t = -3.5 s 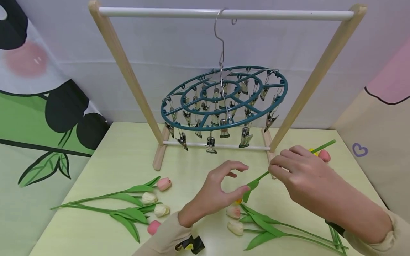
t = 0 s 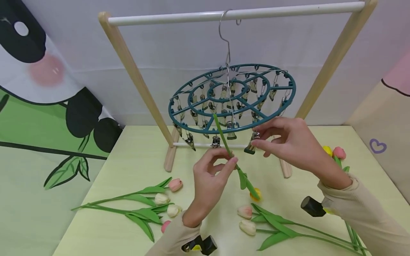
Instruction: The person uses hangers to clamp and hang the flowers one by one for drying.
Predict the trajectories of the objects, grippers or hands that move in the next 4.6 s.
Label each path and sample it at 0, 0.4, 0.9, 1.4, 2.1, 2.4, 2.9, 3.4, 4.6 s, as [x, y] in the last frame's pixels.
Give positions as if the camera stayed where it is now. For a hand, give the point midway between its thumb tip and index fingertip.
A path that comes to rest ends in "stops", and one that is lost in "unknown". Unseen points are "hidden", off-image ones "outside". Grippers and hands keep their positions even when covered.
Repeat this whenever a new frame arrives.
yellow-and-cream tulip: [232, 156] [232, 154] [232, 149] [236, 148] [235, 146] [230, 151] [208, 147] stops
left hand: [228, 157] [227, 154] [226, 149] [227, 147] [225, 146] [217, 150] [214, 158] [223, 162] [239, 161]
right hand: [247, 139] [249, 139] [250, 141] [247, 145] [241, 146] [239, 149] [237, 150] [241, 156] [252, 140]

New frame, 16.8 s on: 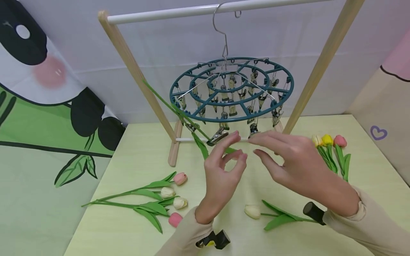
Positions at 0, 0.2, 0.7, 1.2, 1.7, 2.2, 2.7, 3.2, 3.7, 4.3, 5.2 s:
cream-white tulip: [306, 220] [306, 220] [306, 220] [306, 220] [306, 220] [306, 220] [318, 209] [318, 206] [320, 188] hidden [355, 169]
left hand: [237, 145] [240, 139] [250, 130] [250, 133] [248, 135] [246, 134] [243, 135] [240, 135] [239, 135] stops
right hand: [247, 148] [259, 151] [281, 174] [300, 191] [307, 204] [321, 218] [330, 221] [331, 218] [331, 200] [334, 188] [323, 164]

